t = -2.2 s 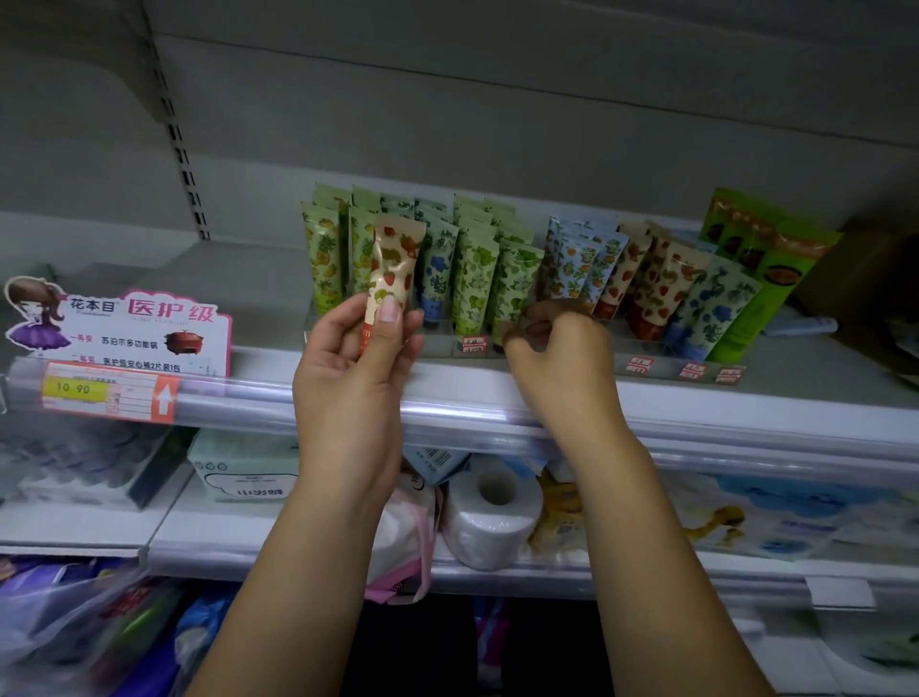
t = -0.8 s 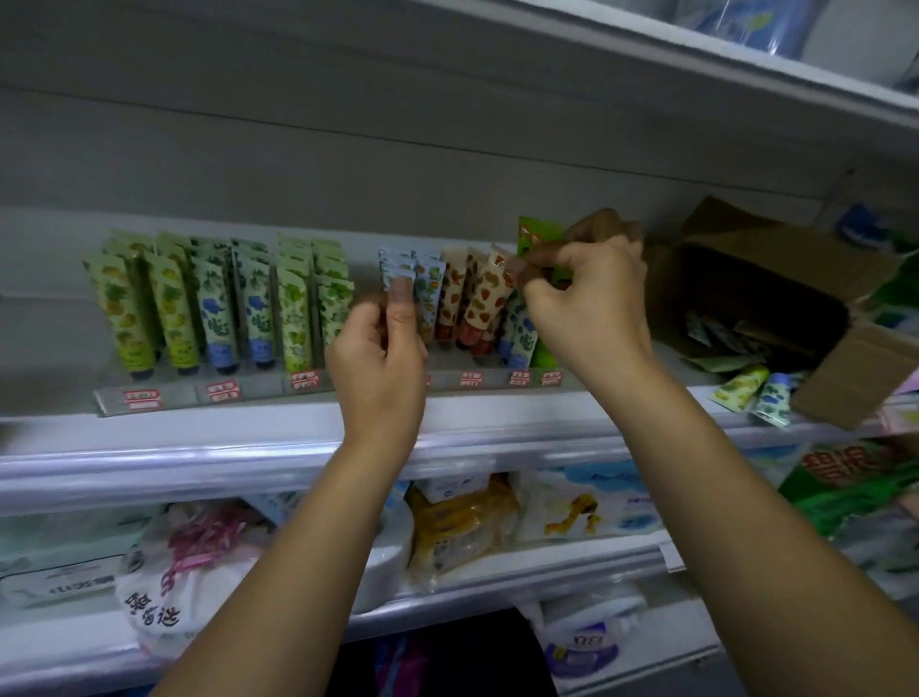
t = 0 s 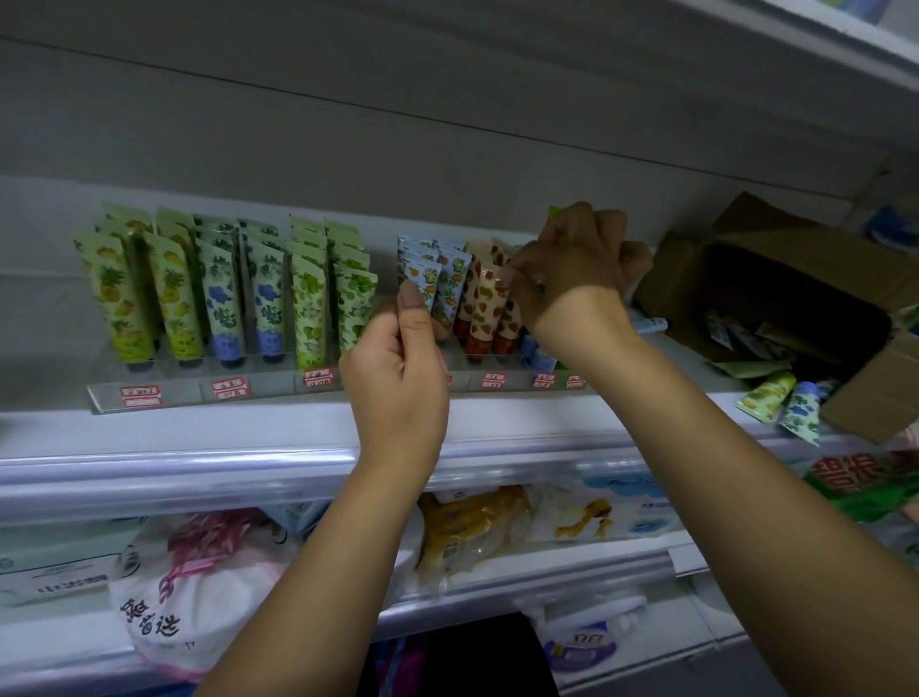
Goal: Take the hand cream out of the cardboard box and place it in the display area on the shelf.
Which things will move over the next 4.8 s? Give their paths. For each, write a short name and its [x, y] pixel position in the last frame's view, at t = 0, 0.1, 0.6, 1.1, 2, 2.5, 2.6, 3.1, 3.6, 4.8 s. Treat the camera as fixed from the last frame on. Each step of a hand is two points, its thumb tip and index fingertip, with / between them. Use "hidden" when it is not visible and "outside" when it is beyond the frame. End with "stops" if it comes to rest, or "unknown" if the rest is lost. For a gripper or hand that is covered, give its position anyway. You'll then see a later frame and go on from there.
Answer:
cream strawberry-print hand cream tube: [488, 305] [487, 304] [488, 308] [518, 308] stops
left hand: [406, 290]/[442, 347] [404, 289]/[439, 348] [402, 287]/[438, 344] [505, 308]/[498, 355] [669, 318]/[639, 334] [660, 318]/[635, 319] [664, 316]/[636, 328] [672, 310]/[652, 325] [664, 302]/[645, 330] [654, 303]/[642, 333]
right hand: [513, 268]/[524, 273] [509, 267]/[518, 267] [513, 262]/[515, 260] [685, 291]/[687, 292] [722, 386]/[719, 378] [704, 358]/[697, 347] [696, 351]/[685, 338] [727, 333]/[738, 316] [729, 319]/[734, 314] [745, 362]/[735, 381]

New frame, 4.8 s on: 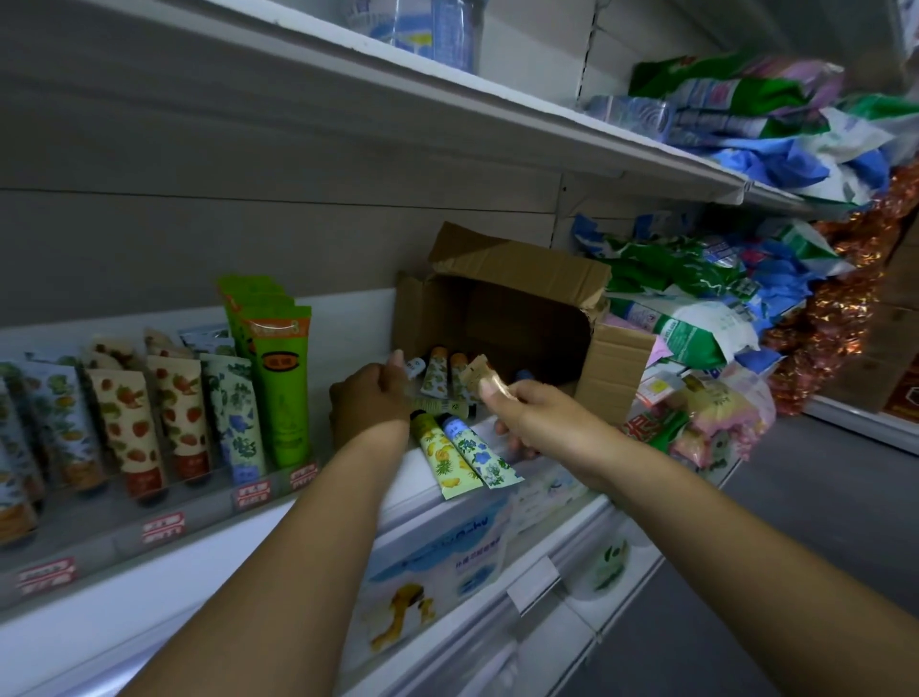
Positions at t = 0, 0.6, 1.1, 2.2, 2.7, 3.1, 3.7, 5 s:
cream strawberry-print hand cream tube: [485, 382] [515, 360] [487, 552] outside outside outside outside [30, 474]
pale green blue-flower hand cream tube: [478, 451] [509, 414] hidden hidden hidden hidden hidden outside
left hand: [393, 348]/[400, 380] [397, 338]/[404, 374] [335, 498]/[412, 508] outside unknown
right hand: [478, 389]/[485, 408] [481, 395]/[492, 389] [431, 548]/[437, 520] outside outside outside outside [182, 430]/[209, 417]

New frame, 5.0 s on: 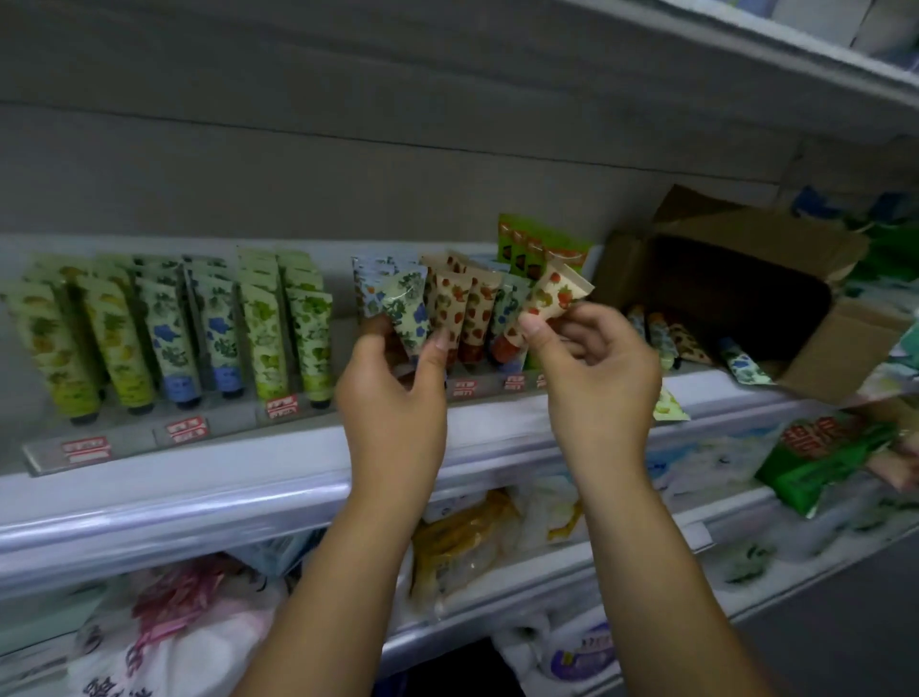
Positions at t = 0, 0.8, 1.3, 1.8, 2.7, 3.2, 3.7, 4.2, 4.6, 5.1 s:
cream strawberry-print hand cream tube: [543, 306] [488, 323] [486, 319] [484, 323] [482, 326] [486, 315] stops
pale green blue-flower hand cream tube: [406, 316] [411, 330] [411, 332] [411, 332] [404, 335] [431, 334] [480, 360] [412, 367] [164, 371] [114, 352]
left hand: [437, 326]/[419, 333] [444, 338]/[422, 337] [445, 340]/[424, 351] [445, 340]/[421, 342] [432, 340]/[415, 341] [443, 342]/[419, 333] [479, 367]/[482, 341] [329, 347]/[351, 350] outside/[64, 416] [18, 386]/[62, 453]
right hand: [529, 316]/[550, 310] [492, 345]/[509, 316] [488, 340]/[504, 319] [492, 300]/[511, 283] [500, 288]/[487, 282] [525, 271]/[518, 256] [512, 324]/[510, 317] [443, 310]/[443, 316] [241, 294]/[233, 305] [165, 275]/[168, 287]

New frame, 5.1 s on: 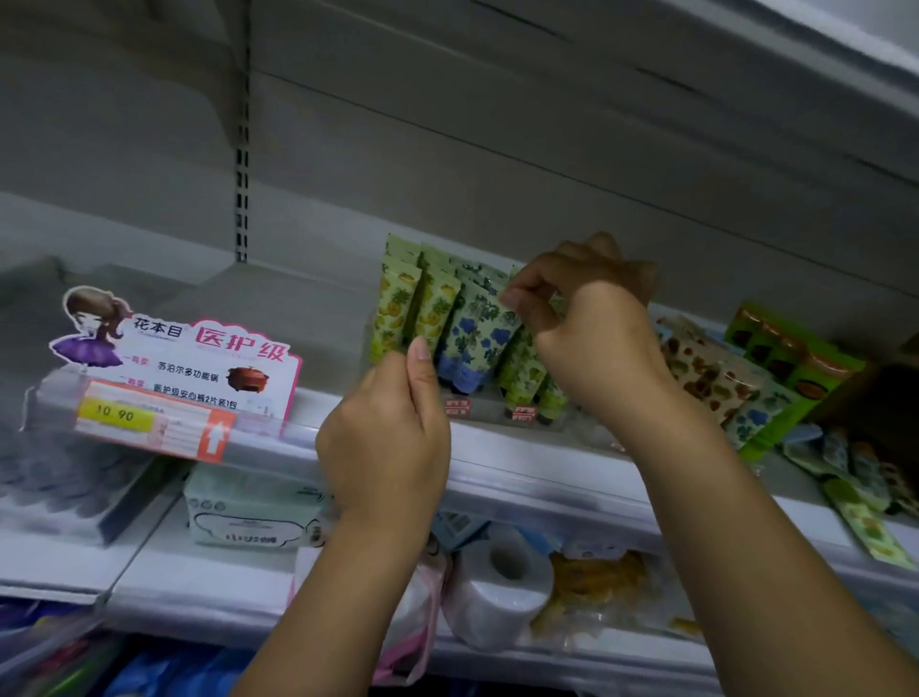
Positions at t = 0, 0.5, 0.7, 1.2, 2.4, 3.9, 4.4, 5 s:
yellow-green pineapple hand cream tube: [866, 522] [866, 522] [866, 522] [866, 522] [866, 522] [867, 508] outside [707, 580]
yellow-green pineapple hand cream tube: [856, 484] [856, 484] [856, 484] [856, 484] [856, 484] [894, 486] outside [854, 542]
left hand: [411, 344]/[413, 401] [404, 348]/[411, 399] [408, 347]/[411, 400] [409, 348]/[413, 402] [659, 410]/[637, 434] [892, 511]/[825, 531] [913, 465]/[888, 489] [729, 491]/[740, 520]
right hand: [510, 288]/[506, 296] [490, 295]/[488, 305] [481, 297]/[483, 303] [483, 299]/[483, 305] [793, 413]/[771, 404] [903, 499]/[902, 498] outside [840, 594]/[806, 565]

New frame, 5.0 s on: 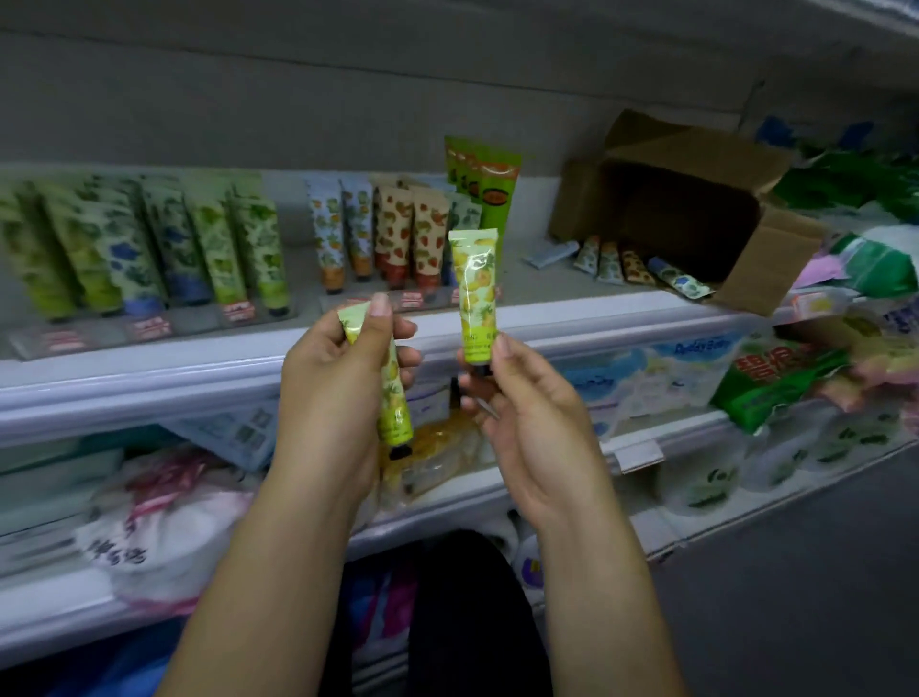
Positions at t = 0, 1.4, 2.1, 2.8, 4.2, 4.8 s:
yellow-green pineapple hand cream tube: [382, 381] [137, 440] [130, 435] outside outside outside
yellow-green pineapple hand cream tube: [477, 299] [202, 395] [191, 391] [58, 275] outside [27, 254]
left hand: [379, 299]/[401, 321] [198, 360]/[178, 348] [137, 359]/[163, 372] outside outside outside
right hand: [494, 348]/[475, 339] [235, 432]/[228, 427] [221, 424]/[214, 416] [56, 327]/[83, 292] [20, 167]/[41, 190] [33, 219]/[78, 226]

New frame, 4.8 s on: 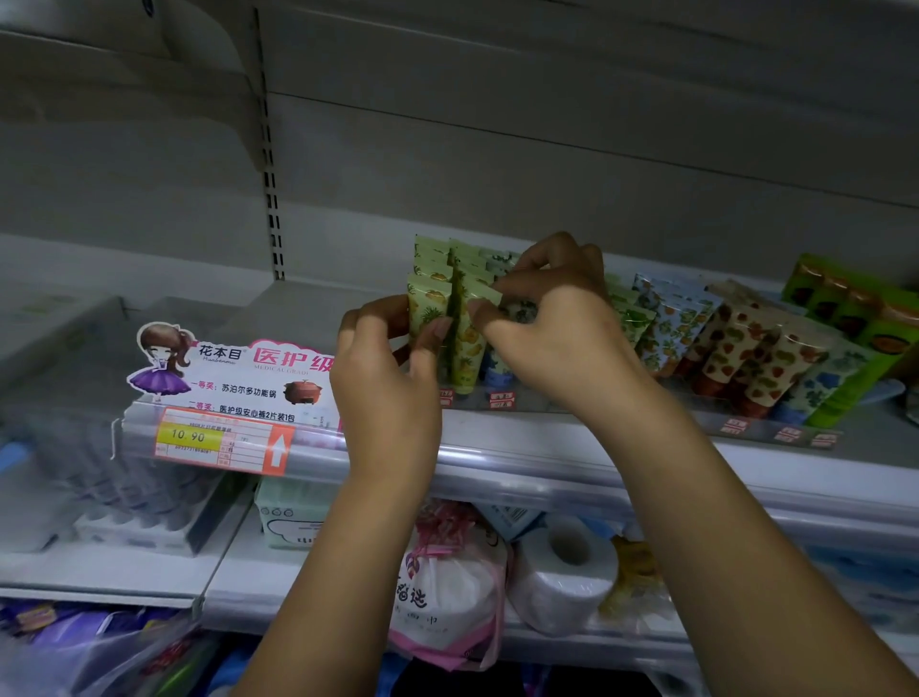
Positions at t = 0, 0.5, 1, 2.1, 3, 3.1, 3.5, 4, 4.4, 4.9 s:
yellow-green pineapple hand cream tube: [428, 319] [427, 316] [431, 319] [454, 349] hidden hidden hidden hidden hidden hidden
yellow-green pineapple hand cream tube: [472, 333] [469, 334] [471, 334] [500, 314] hidden hidden hidden hidden hidden hidden
light blue hand cream tube: [865, 388] [865, 388] [865, 388] [865, 388] [865, 388] [865, 388] [865, 388] [860, 387] [853, 393] [862, 407]
left hand: [425, 332]/[414, 312] [426, 328]/[412, 309] [429, 326]/[417, 306] [603, 344]/[569, 314] outside outside [905, 399]/[870, 378] [871, 392]/[843, 393] [863, 404]/[832, 384] [892, 427]/[850, 401]
right hand: [475, 299]/[493, 307] [475, 289]/[484, 297] [478, 283]/[478, 288] [751, 303]/[738, 294] outside outside outside outside outside outside

